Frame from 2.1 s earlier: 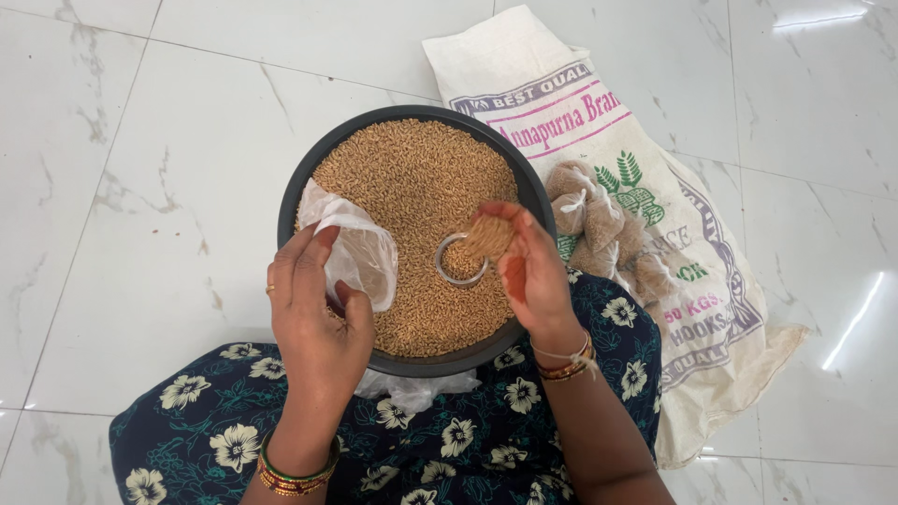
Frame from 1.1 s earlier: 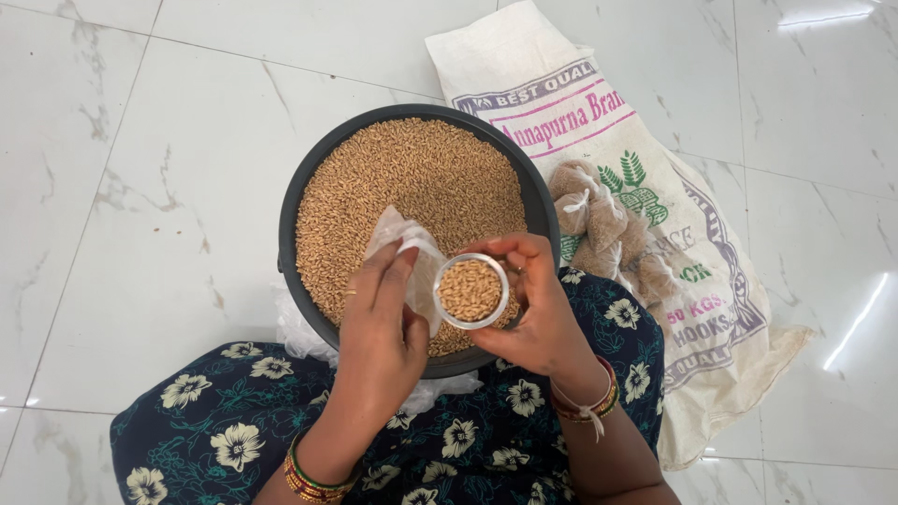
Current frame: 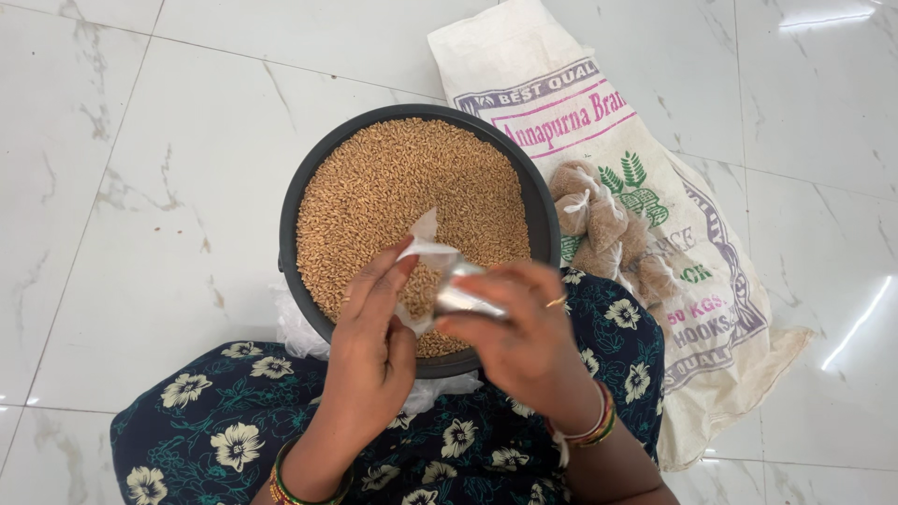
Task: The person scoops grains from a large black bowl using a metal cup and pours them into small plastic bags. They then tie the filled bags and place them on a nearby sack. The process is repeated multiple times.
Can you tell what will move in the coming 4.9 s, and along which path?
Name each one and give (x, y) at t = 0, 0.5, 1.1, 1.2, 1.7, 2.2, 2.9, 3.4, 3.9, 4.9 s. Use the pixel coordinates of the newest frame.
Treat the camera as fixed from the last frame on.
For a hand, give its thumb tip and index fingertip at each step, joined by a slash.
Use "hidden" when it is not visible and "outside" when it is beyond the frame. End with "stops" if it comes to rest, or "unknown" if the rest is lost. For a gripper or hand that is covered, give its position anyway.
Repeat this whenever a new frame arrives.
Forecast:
small steel cup: (470, 293) (503, 271) (456, 259) (454, 254) (469, 244) (472, 247) (435, 287) (484, 251) (478, 267) (475, 261)
small clear plastic bag: (420, 274) (402, 278) (396, 275) (394, 276) (391, 274) (396, 274) (416, 261) (408, 278) (404, 277) (421, 279)
left hand: (389, 325)/(408, 256) (373, 318)/(378, 247) (366, 317)/(372, 241) (364, 318)/(371, 239) (364, 315)/(365, 236) (371, 314)/(370, 237) (397, 322)/(407, 247) (381, 320)/(386, 242) (377, 319)/(378, 236) (402, 327)/(429, 284)
right hand: (450, 334)/(450, 326) (500, 284)/(492, 246) (441, 285)/(468, 263) (438, 280)/(474, 269) (443, 268)/(484, 251) (449, 275)/(490, 224) (433, 319)/(408, 297) (466, 280)/(500, 241) (469, 302)/(480, 286) (447, 294)/(411, 247)

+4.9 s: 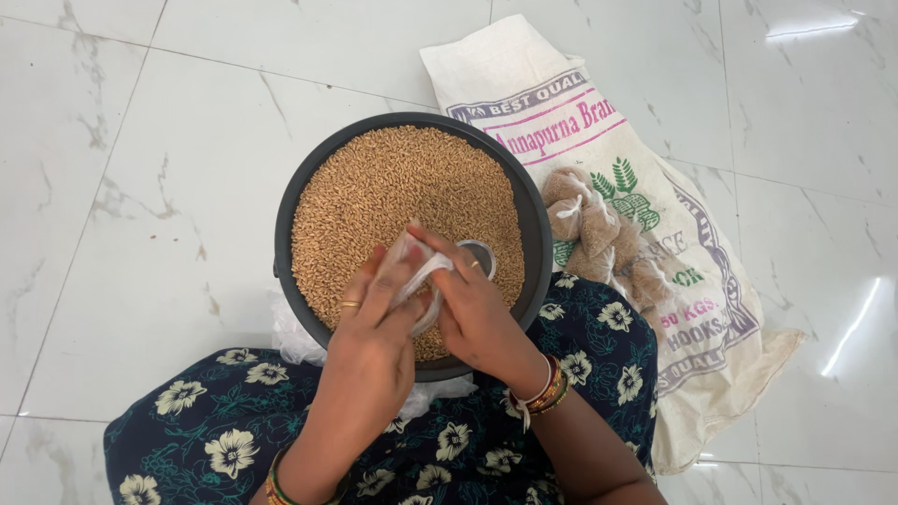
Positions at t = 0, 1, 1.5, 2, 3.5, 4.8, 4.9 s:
small clear plastic bag: (418, 281) (429, 291) (445, 304) (458, 309) (424, 299) (436, 338) (437, 339)
left hand: (399, 328)/(426, 285) (392, 319)/(394, 297) (396, 298)/(397, 294) (400, 300)/(414, 300) (384, 289)/(376, 307) (429, 313)/(429, 305) (428, 307)/(430, 300)
right hand: (444, 295)/(408, 249) (470, 300)/(467, 260) (482, 296)/(505, 291) (515, 257)/(519, 261) (483, 293)/(472, 292) (437, 333)/(454, 323) (433, 330)/(455, 321)

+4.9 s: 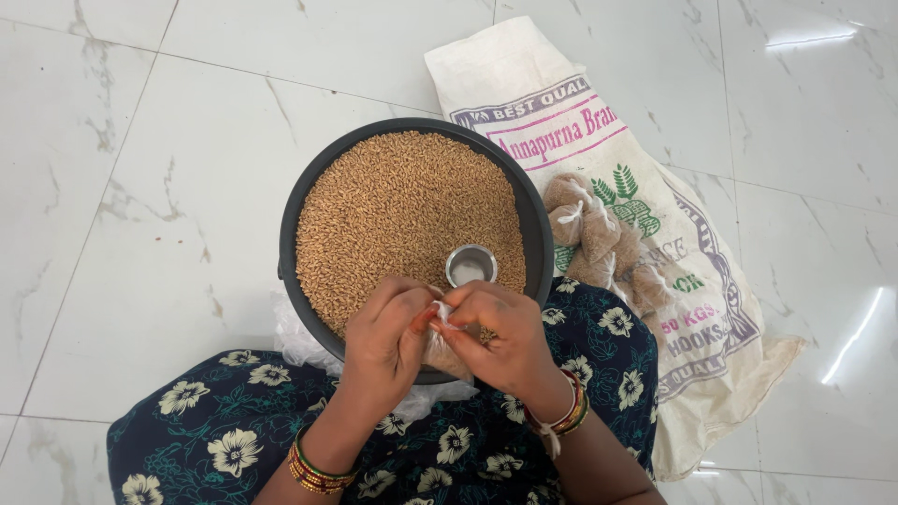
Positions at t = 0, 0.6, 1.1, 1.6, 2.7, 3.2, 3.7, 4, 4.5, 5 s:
small clear plastic bag: (441, 338) (437, 326) (444, 320) (427, 296) (420, 324) (454, 338) (607, 232) (593, 226) (601, 227) (601, 227)
small clear plastic bag: hidden hidden hidden hidden hidden hidden hidden hidden (399, 395) (441, 345)
left hand: (432, 307)/(434, 300) (426, 291)/(435, 284) (441, 310)/(434, 283) (440, 311)/(441, 291) (388, 291)/(384, 286) (458, 341)/(455, 324) (382, 305)/(372, 268) (337, 302)/(336, 286) (379, 325)/(370, 315) (427, 357)/(414, 293)
right hand: (436, 330)/(458, 321) (440, 306)/(443, 292) (452, 308)/(457, 310) (474, 307)/(447, 300) (458, 335)/(454, 327) (472, 298)/(450, 290) (642, 215)/(632, 212) (626, 230)/(630, 222) (437, 450)/(417, 414) (483, 339)/(468, 342)

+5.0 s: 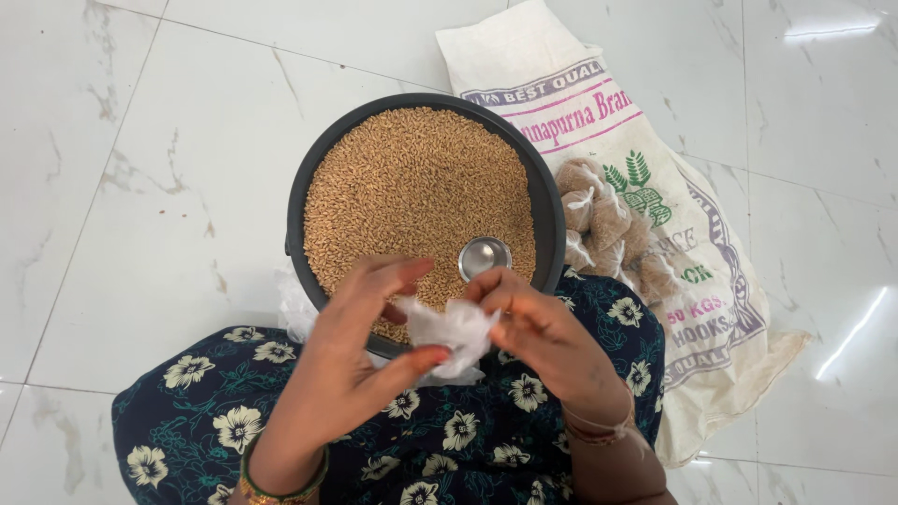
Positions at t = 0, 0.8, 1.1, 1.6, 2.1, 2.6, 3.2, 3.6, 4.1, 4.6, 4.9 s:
small steel cup: (484, 261) (484, 261) (484, 261) (484, 261) (484, 261) (484, 261) (484, 261) (484, 261) (474, 255) (477, 246) (479, 240)
small clear plastic bag: (449, 334) (408, 272) (421, 267) (429, 280) (450, 283) (445, 272) (468, 280) (412, 244) (371, 233) stops
left hand: (437, 347)/(424, 281) (367, 279)/(330, 253) (444, 331)/(422, 272) (445, 326)/(427, 301) (445, 327)/(423, 321) (395, 273)/(399, 254) (455, 307)/(447, 286) (400, 276)/(402, 249) (377, 266)/(367, 224) stops
right hand: (493, 330)/(478, 332) (506, 268)/(526, 240) (444, 364)/(455, 311) (455, 365)/(451, 309) (483, 297)/(485, 291) (492, 293)/(505, 279) (505, 267)/(492, 252) (472, 289)/(458, 245) (470, 288)/(474, 273) (512, 259)/(482, 230) (479, 293)/(444, 258)

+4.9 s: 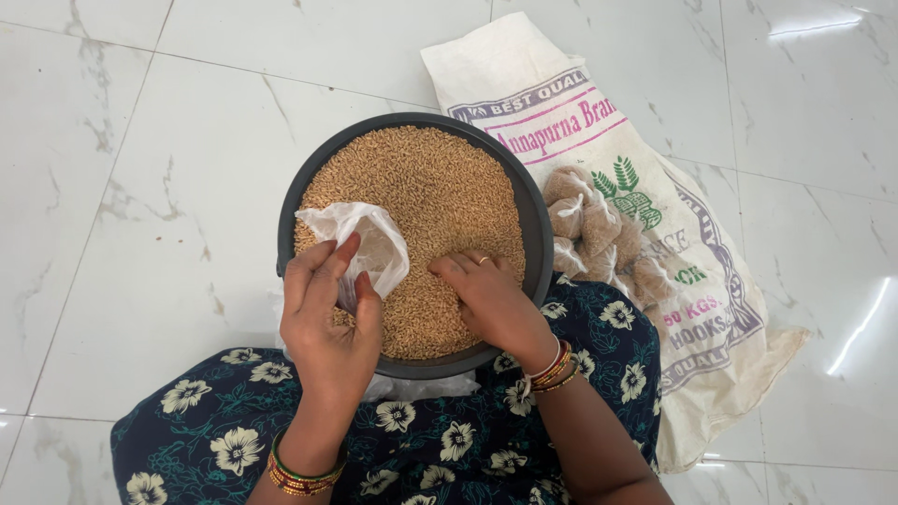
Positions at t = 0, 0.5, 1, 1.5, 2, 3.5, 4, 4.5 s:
small steel cup: (465, 250) (468, 240) (465, 246) (466, 270) (460, 292) (460, 251) (454, 262) (449, 276)
small clear plastic bag: (361, 248) (361, 249) (360, 249) (395, 261) (406, 276) (400, 282) stops
left hand: (362, 279)/(350, 238) (364, 278)/(350, 240) (367, 279)/(353, 237) (416, 310)/(410, 254) (430, 329)/(433, 267) (378, 309)/(378, 251) (370, 307)/(371, 247) (372, 305)/(370, 246)
right hand: (470, 301)/(434, 268) (455, 272)/(473, 248) (450, 275)/(473, 246) (454, 302)/(484, 236) (462, 320)/(450, 280) (444, 284)/(462, 233) (442, 291)/(462, 241) (491, 233)/(498, 209)

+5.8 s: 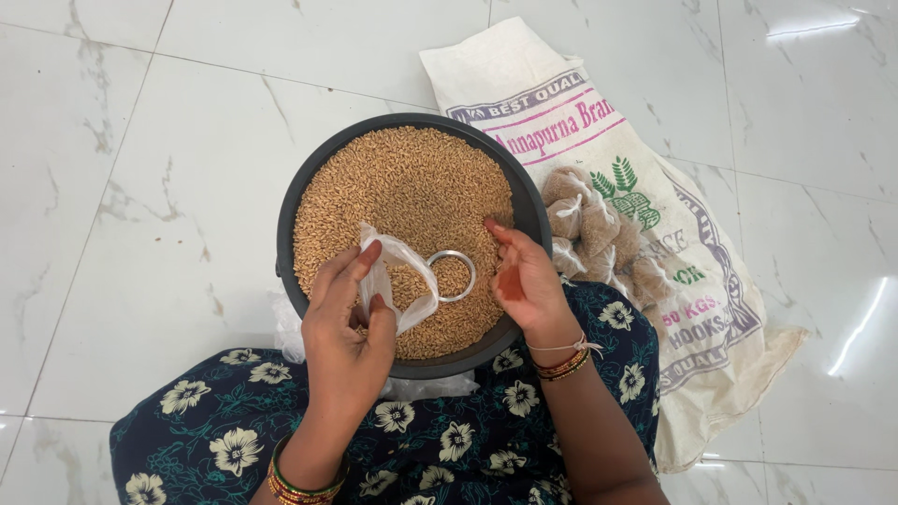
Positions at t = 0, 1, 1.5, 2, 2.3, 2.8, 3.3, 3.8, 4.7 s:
small steel cup: (449, 276) (447, 279) (471, 258) (450, 287) (450, 288) (449, 291) (470, 261) (473, 271) hidden
small clear plastic bag: (396, 281) (394, 279) (401, 276) (402, 277) (400, 266) (404, 289) (400, 288) (405, 288) (425, 275)
left hand: (374, 303)/(372, 246) (373, 299)/(370, 245) (403, 311)/(388, 242) (395, 326)/(396, 253) (391, 323)/(403, 256) (374, 322)/(393, 253) (374, 320)/(388, 250) (375, 313)/(395, 258) (371, 291)/(369, 265)
right hand: (505, 233)/(486, 225) (438, 307)/(426, 250) (454, 283)/(469, 227) (440, 316)/(453, 268) (427, 321)/(404, 301) (454, 305)/(443, 288) (461, 288)/(467, 230) (450, 315)/(409, 258) (466, 284)/(451, 274)

